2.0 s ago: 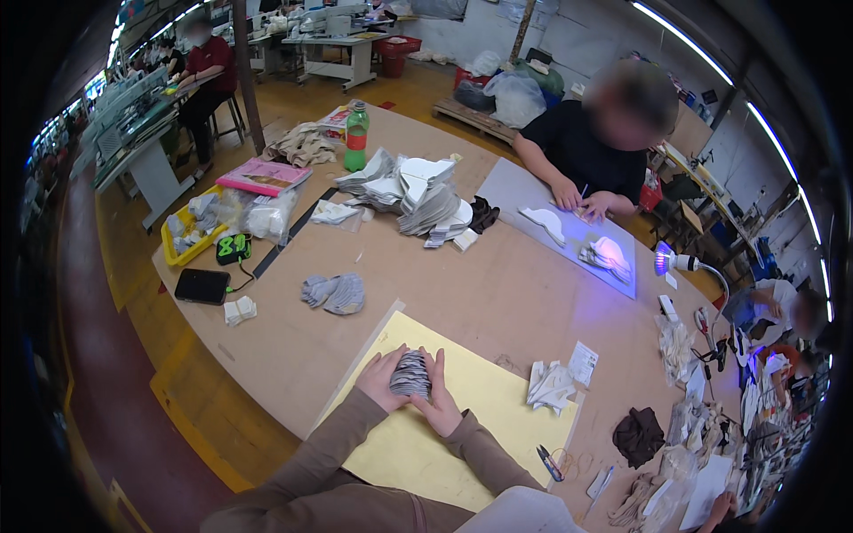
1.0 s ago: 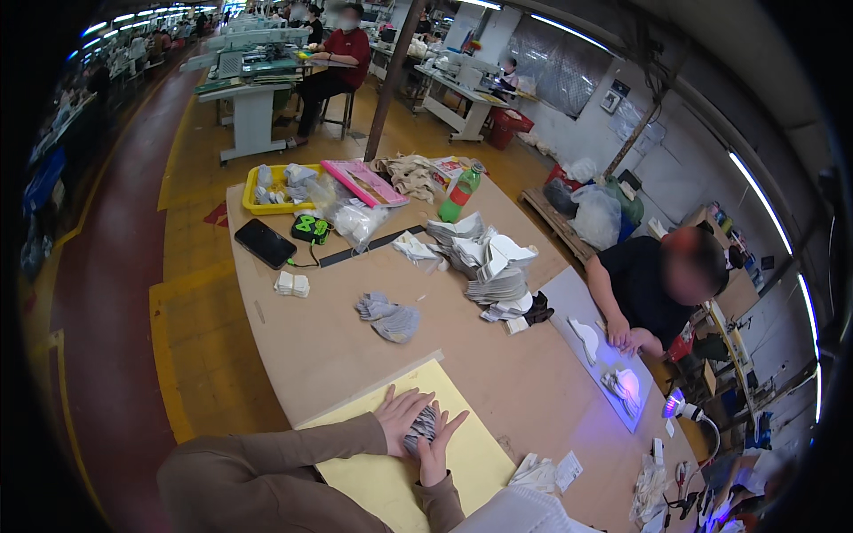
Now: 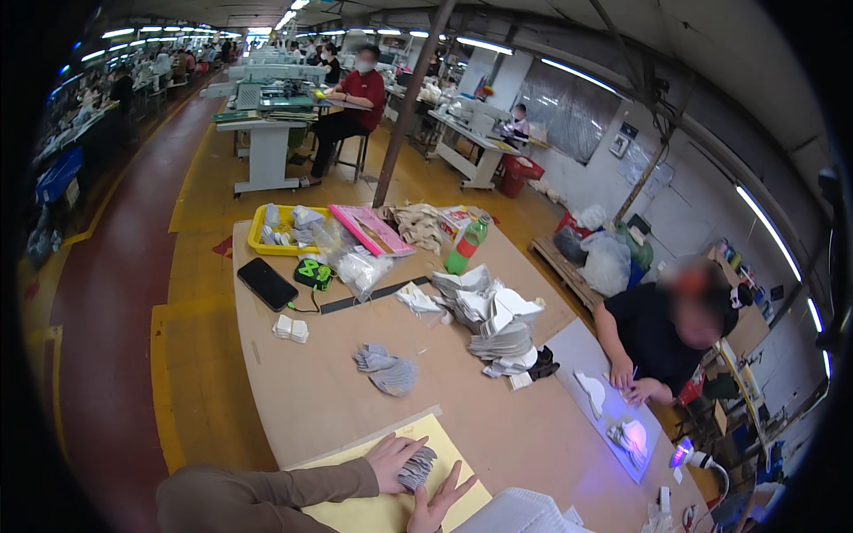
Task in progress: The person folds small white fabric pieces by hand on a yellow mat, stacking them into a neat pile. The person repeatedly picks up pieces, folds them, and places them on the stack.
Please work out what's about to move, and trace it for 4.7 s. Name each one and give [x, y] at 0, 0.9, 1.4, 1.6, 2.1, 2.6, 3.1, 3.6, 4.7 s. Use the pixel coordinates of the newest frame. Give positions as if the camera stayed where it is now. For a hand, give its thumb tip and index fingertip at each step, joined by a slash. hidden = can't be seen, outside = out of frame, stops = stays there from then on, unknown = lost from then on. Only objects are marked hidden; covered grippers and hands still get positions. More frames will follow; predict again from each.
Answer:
stack of grey-white fabric pieces: [417, 468] [429, 480] [420, 479] [413, 476] [414, 468] [403, 469] [401, 470] [405, 475] [402, 462]
left hand: [406, 495]/[423, 438] [416, 500]/[432, 459] [415, 492]/[429, 457] [409, 490]/[423, 445] [400, 499]/[417, 435] [387, 488]/[414, 439] [394, 463]/[411, 445] [383, 472]/[398, 462] [401, 472]/[408, 434]
right hand: [404, 488]/[446, 466] [407, 483]/[447, 463] [414, 488]/[460, 464] [400, 487]/[452, 468] [417, 485]/[454, 464] [400, 494]/[421, 480] [398, 487]/[434, 469] [389, 487]/[424, 460] [384, 470]/[434, 452]

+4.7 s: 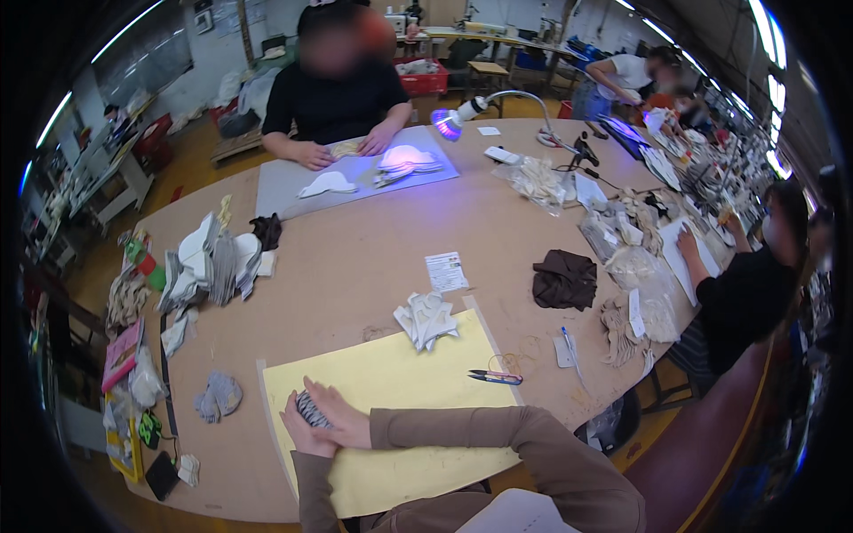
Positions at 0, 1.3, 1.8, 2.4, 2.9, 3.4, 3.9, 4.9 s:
stack of grey-white fabric pieces: [312, 410] [304, 420] [291, 439] [310, 435] [311, 428] [315, 427] [324, 431] [351, 458]
thin tan rubber band: hidden hidden hidden hidden hidden hidden [505, 359] [374, 428]
left hand: [327, 410]/[289, 391] [253, 413]/[290, 384] [239, 433]/[287, 389] [262, 427]/[312, 388] [264, 426]/[303, 389] [321, 435]/[303, 401] [344, 451]/[303, 406] [339, 476]/[362, 432]
right hand: [310, 435]/[304, 381] [349, 377]/[327, 343] [367, 394]/[346, 373] [338, 439]/[313, 396] [338, 415]/[317, 383] [414, 341]/[398, 310] [508, 349]/[509, 345] [374, 429]/[360, 413]

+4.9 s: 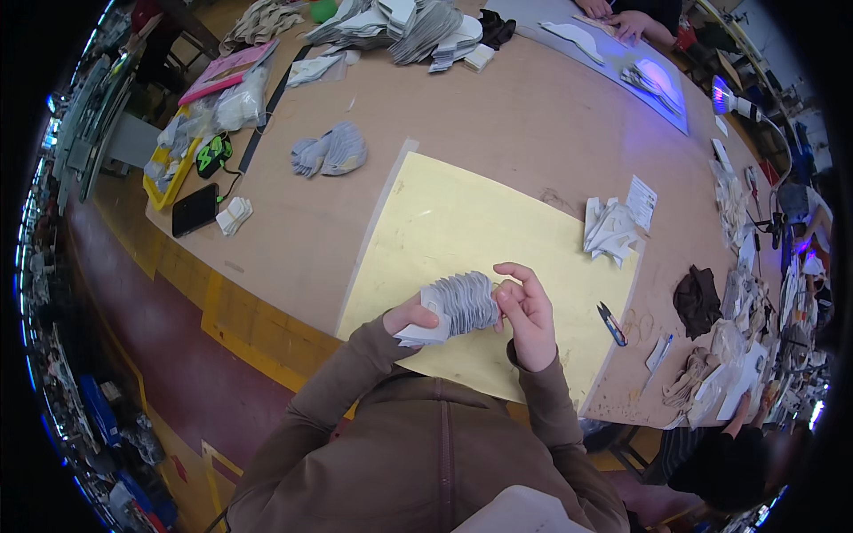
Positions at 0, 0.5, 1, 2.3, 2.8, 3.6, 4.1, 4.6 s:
stack of grey-white fabric pieces: [453, 306] [453, 312] [410, 267] [444, 265] [456, 323] [458, 315] [457, 321] [479, 308]
thin tan rubber band: [498, 293] [513, 335] [484, 314] [494, 306] [523, 298] [453, 315] [457, 321] [479, 308]
left hand: [434, 322]/[477, 286] [436, 326]/[481, 297] [392, 282]/[429, 244] [407, 260]/[463, 248] [431, 329]/[482, 309] [456, 342]/[455, 291] [432, 348]/[451, 302] [450, 332]/[460, 276]
right hand: [500, 294]/[495, 267] [497, 362]/[521, 263] [619, 384]/[593, 370] [533, 287]/[523, 298] [521, 309]/[500, 253] [456, 341]/[454, 299] [463, 354]/[465, 317] [481, 344]/[493, 298]

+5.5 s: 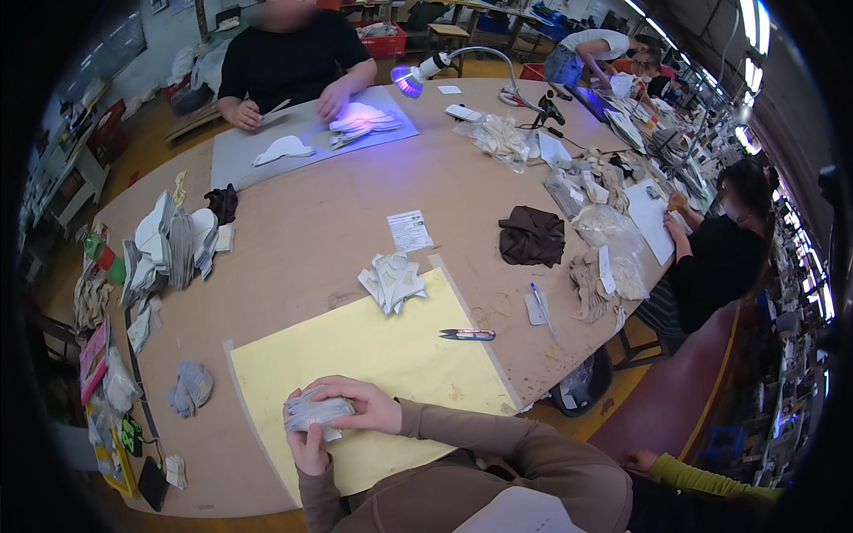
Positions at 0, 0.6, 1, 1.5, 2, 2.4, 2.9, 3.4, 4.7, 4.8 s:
stack of grey-white fabric pieces: [317, 413] [310, 405] [321, 402] [316, 398] [304, 393] [303, 394] [333, 375] [337, 382] [339, 392] [329, 388]
left hand: [316, 425]/[295, 391] [303, 412]/[296, 379] [310, 398]/[322, 371] [298, 392]/[310, 369] [294, 401]/[293, 364] [287, 406]/[290, 364] [325, 388]/[317, 353] [338, 393]/[319, 357] [353, 411]/[314, 372] [349, 406]/[302, 371]
right hand: [336, 426]/[313, 398] [331, 417]/[312, 391] [335, 394]/[330, 390] [332, 398]/[327, 388] [330, 419]/[303, 385] [331, 419]/[303, 395] [348, 404]/[333, 363] [359, 395]/[355, 365] [369, 388]/[368, 384] [368, 391]/[368, 388]

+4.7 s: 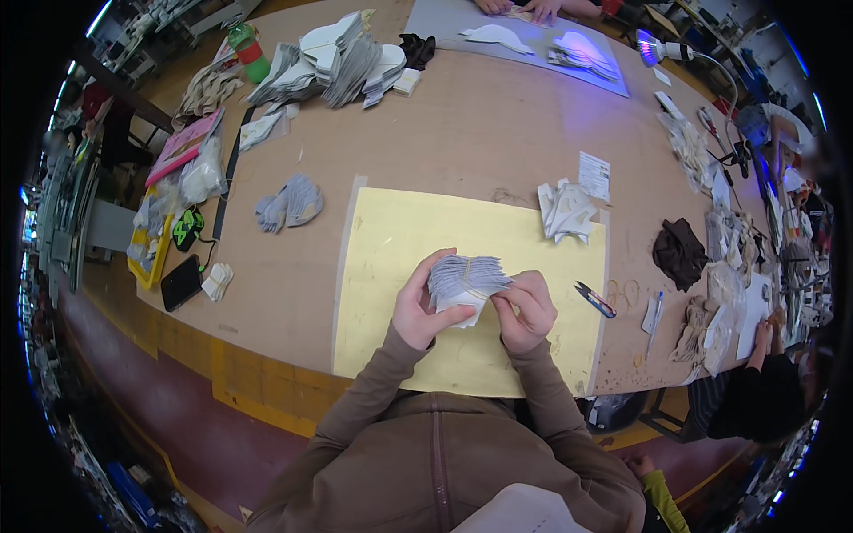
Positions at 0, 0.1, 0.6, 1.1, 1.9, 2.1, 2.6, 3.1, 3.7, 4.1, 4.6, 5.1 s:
stack of grey-white fabric pieces: [465, 284] [459, 275] [455, 280] [449, 282] [423, 263] [411, 259] [425, 280] [451, 306] [443, 285] [432, 301] [419, 319] [381, 299]
thin tan rubber band: [465, 278] [462, 273] hidden hidden hidden hidden hidden hidden hidden hidden hidden [383, 301]
left hand: [470, 310]/[449, 251] [469, 303]/[440, 244] [444, 299]/[443, 267] [442, 303]/[440, 270] [427, 286]/[394, 241] [418, 283]/[383, 238] [435, 296]/[418, 248] [456, 317]/[451, 272] [452, 296]/[438, 254] [437, 318]/[438, 275] [415, 349]/[408, 279] [361, 309]/[384, 288]
right hand: [494, 296]/[499, 292] [492, 298]/[499, 295] [472, 287]/[478, 285] [457, 306]/[460, 305] [424, 325]/[426, 289] [420, 330]/[417, 297] [432, 329]/[422, 277] [454, 296]/[449, 236] [442, 293]/[457, 219] [456, 296]/[445, 225] [452, 282]/[428, 237] [432, 323]/[426, 301]

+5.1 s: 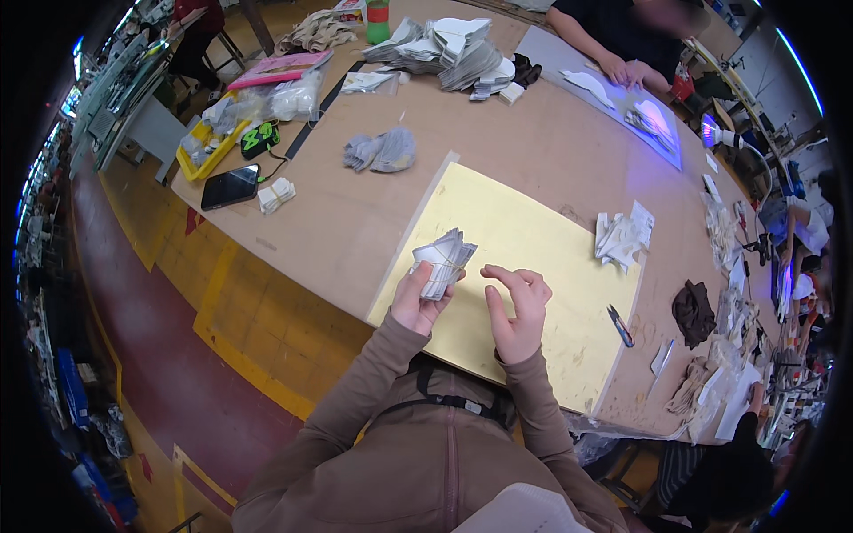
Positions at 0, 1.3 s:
stack of grey-white fabric pieces: [443, 263] [319, 148]
left hand: [424, 263]/[445, 256] [330, 152]/[300, 138]
right hand: [490, 294]/[494, 270] [548, 350]/[553, 337]

